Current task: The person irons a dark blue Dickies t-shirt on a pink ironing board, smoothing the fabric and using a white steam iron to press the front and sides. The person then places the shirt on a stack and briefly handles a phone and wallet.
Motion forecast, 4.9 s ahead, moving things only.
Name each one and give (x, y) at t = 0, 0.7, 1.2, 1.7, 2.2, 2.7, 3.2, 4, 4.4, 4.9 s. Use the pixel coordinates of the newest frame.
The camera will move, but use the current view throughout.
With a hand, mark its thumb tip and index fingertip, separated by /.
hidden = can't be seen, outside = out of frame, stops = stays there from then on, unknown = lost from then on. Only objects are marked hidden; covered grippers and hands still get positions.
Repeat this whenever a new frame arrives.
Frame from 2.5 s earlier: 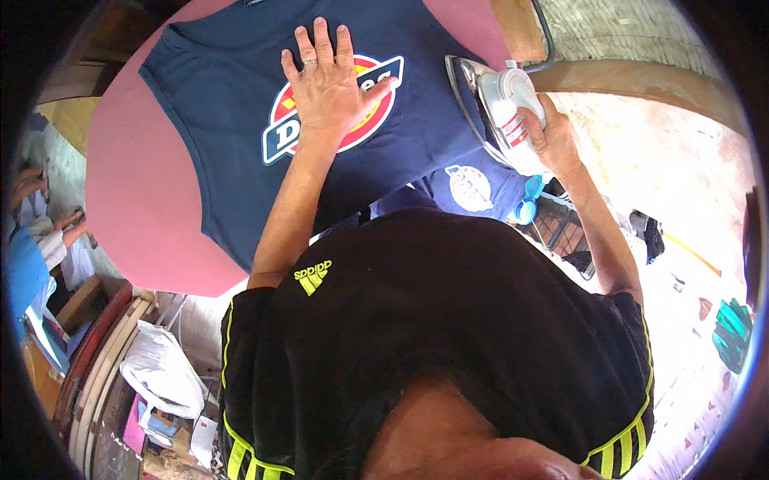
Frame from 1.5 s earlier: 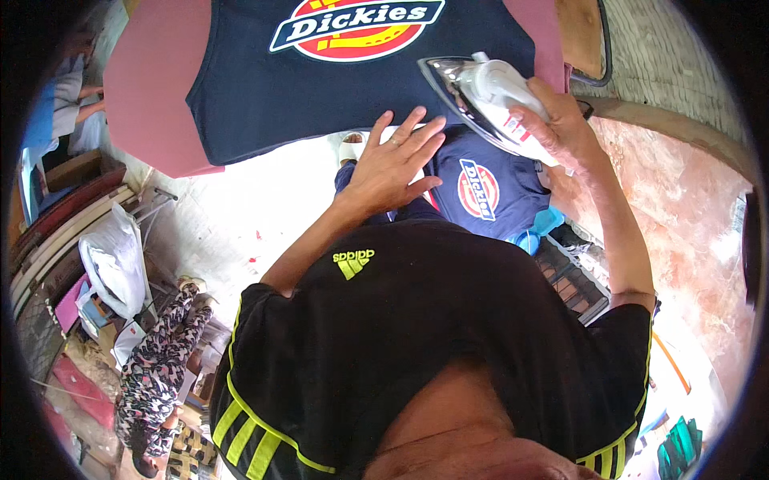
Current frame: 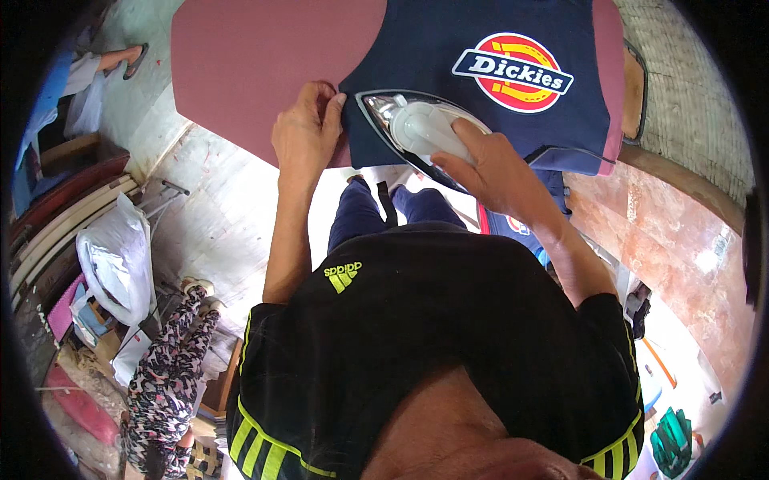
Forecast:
white steam iron: (427, 134) (432, 130) (395, 100) outside outside outside outside outside outside outside
left hand: (341, 94)/(332, 96) outside outside outside outside outside outside outside outside outside
right hand: (430, 158)/(442, 137) (421, 161)/(438, 143) (426, 106)/(422, 121) outside outside outside outside outside outside outside

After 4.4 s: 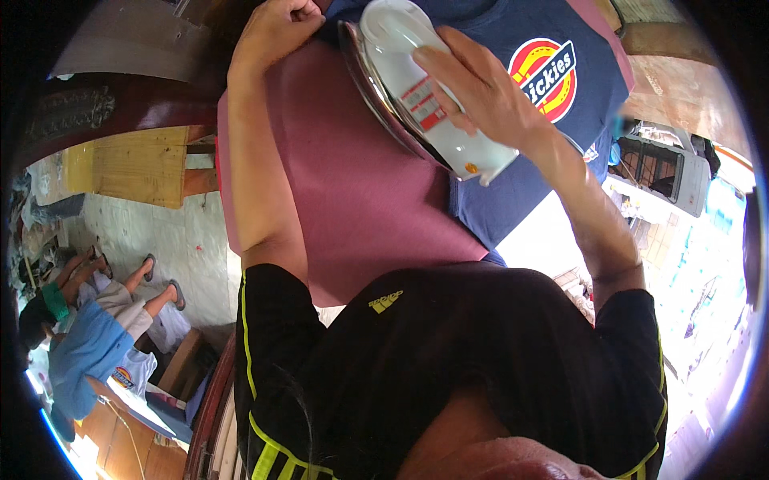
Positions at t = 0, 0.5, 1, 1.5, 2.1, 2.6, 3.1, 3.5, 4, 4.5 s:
white steam iron: (421, 94) (453, 114) (510, 201) (578, 214) (623, 56) outside (516, 10) (526, 20) (508, 20) outside
left hand: (317, 16)/(307, 18) outside outside/(318, 1) (436, 20)/outside (496, 77)/(475, 34) (498, 77)/(457, 35) (389, 37)/(348, 14) (354, 33)/(327, 11) (336, 33)/(310, 13) (317, 36)/(288, 24)
right hand: (423, 84)/(404, 52) (456, 104)/(442, 80) (529, 226)/(529, 197) (598, 217)/(588, 206) (632, 42)/(617, 30) outside outside (522, 12)/outside (492, 9)/outside outside

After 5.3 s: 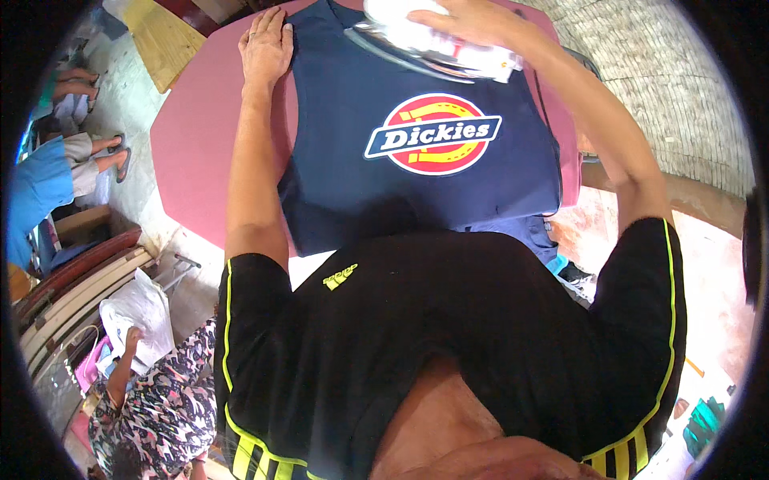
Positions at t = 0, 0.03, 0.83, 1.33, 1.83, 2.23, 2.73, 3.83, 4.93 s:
white steam iron: (435, 40) (458, 44) (531, 90) (551, 166) (602, 140) (593, 109) (605, 122) hidden hidden
dark blue Dickies sleeveless shirt: (423, 134) (423, 134) (423, 134) (423, 134) (423, 134) (423, 134) (429, 138) (490, 351) (484, 240)
left hand: (293, 24)/(283, 6) (291, 23)/(283, 7) (423, 107)/(401, 67) (443, 141)/(424, 98) (378, 179)/(341, 151) (294, 218)/(264, 209) (286, 220)/(277, 219) (321, 292)/(325, 272) (428, 192)/(428, 189)
right hand: (393, 16)/(399, 3) (421, 15)/(425, 3) (541, 67)/(544, 62) (561, 160)/(564, 150) (617, 121)/(613, 124) (607, 81)/(604, 94) (566, 150)/(576, 142) (560, 383)/(568, 377) (492, 312)/(492, 310)

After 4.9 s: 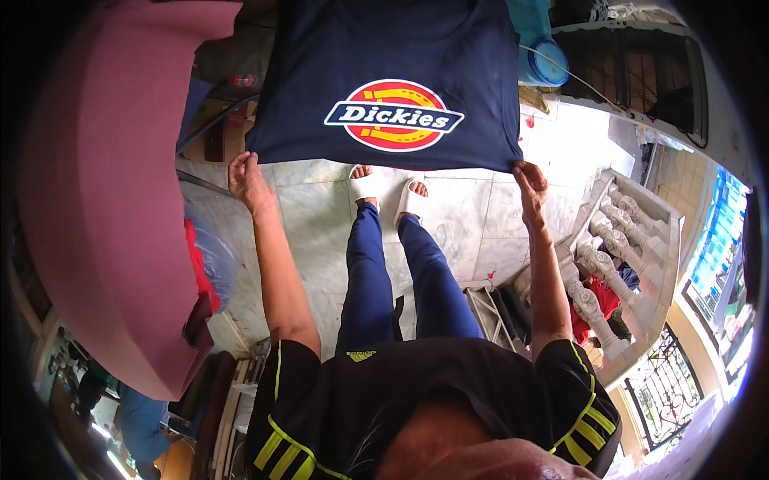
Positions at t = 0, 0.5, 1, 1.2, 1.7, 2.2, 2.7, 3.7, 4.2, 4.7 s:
phone in a reddish-brown wallet case: hidden hidden (212, 136) (212, 136) (212, 136) (212, 136) (212, 136) (257, 153) (285, 116) (287, 118)
left hand: (253, 153)/(245, 154) (298, 111)/(275, 93) (291, 125)/(277, 114) (273, 183)/(270, 180) (362, 250)/(358, 250) (323, 246)/(320, 244) (257, 158)/(240, 148) (271, 134)/(244, 125) (306, 106)/(285, 92) (261, 113)/(250, 106)
right hand: (514, 168)/(515, 163) (502, 144)/(508, 123) (447, 173)/(444, 154) (411, 217)/(405, 201) (462, 245)/(460, 240) (448, 238)/(445, 232) (364, 205)/(357, 198) (299, 140)/(297, 138) (325, 128)/(326, 125) (315, 126)/(316, 124)

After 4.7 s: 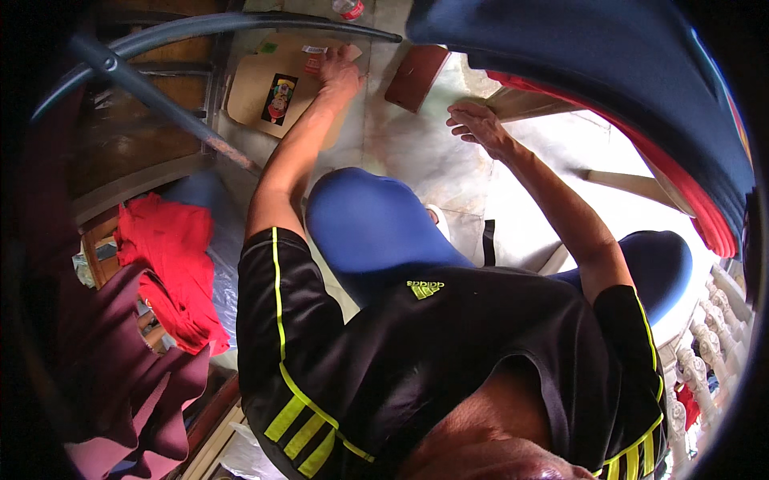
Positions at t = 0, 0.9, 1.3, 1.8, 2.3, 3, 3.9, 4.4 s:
phone in a reddish-brown wallet case: (416, 77) (416, 77) (416, 77) (416, 77) (416, 77) hidden hidden (433, 62)
cardboard box with stickers: (288, 89) (275, 108) (278, 98) stops
small black wallet: hidden (303, 100) (303, 100) (305, 89) (446, 127) (450, 145) (472, 125) (489, 121)
clear plastic bottle with red cap: (347, 7) (347, 7) (347, 7) (347, 7) (347, 7) hidden (441, 133) (452, 137)
left hand: (360, 77)/(345, 64) (289, 87)/(242, 97) (310, 84)/(279, 92) (315, 68)/(298, 65) (446, 118)/(442, 83) outside (447, 145)/(436, 125) (432, 84)/(410, 53)
right hand: (453, 111)/(449, 112) (424, 103)/(420, 102) (448, 121)/(443, 121) (448, 118)/(445, 119) (441, 106)/(433, 102) (456, 105)/(449, 105) (451, 104)/(452, 99) (465, 105)/(467, 99)

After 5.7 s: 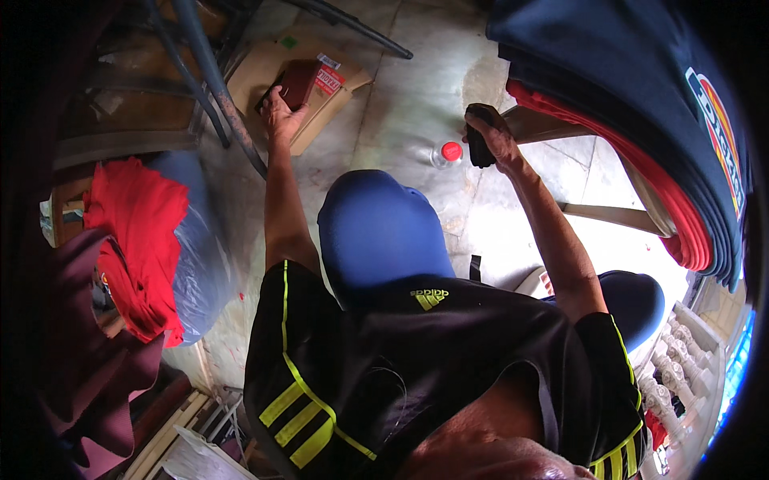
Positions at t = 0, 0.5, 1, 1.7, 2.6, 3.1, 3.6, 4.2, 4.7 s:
phone in a reddish-brown wallet case: (296, 84) (324, 96) (387, 96) (431, 156) (381, 70) (368, 98) (285, 72) (282, 94) (285, 86)
small black wallet: (482, 134) (477, 111) (465, 148) (469, 151) (469, 151) (469, 151) (469, 151) (469, 151) (482, 170)
left hand: (305, 105)/(277, 84) (331, 114)/(299, 85) (349, 145)/(355, 42) (376, 169)/(431, 92) (366, 77)/(358, 53) (389, 65)/(364, 55) (291, 35)/(298, 45) (309, 79)/(270, 80) (379, 110)/(380, 80)
right hand: (469, 115)/(468, 111) (458, 82)/(453, 74) (453, 130)/(451, 123) (418, 137)/(400, 110) (432, 63)/(413, 36) (401, 98)/(379, 62) (425, 81)/(408, 53) (466, 173)/(473, 141) (497, 181)/(497, 172)

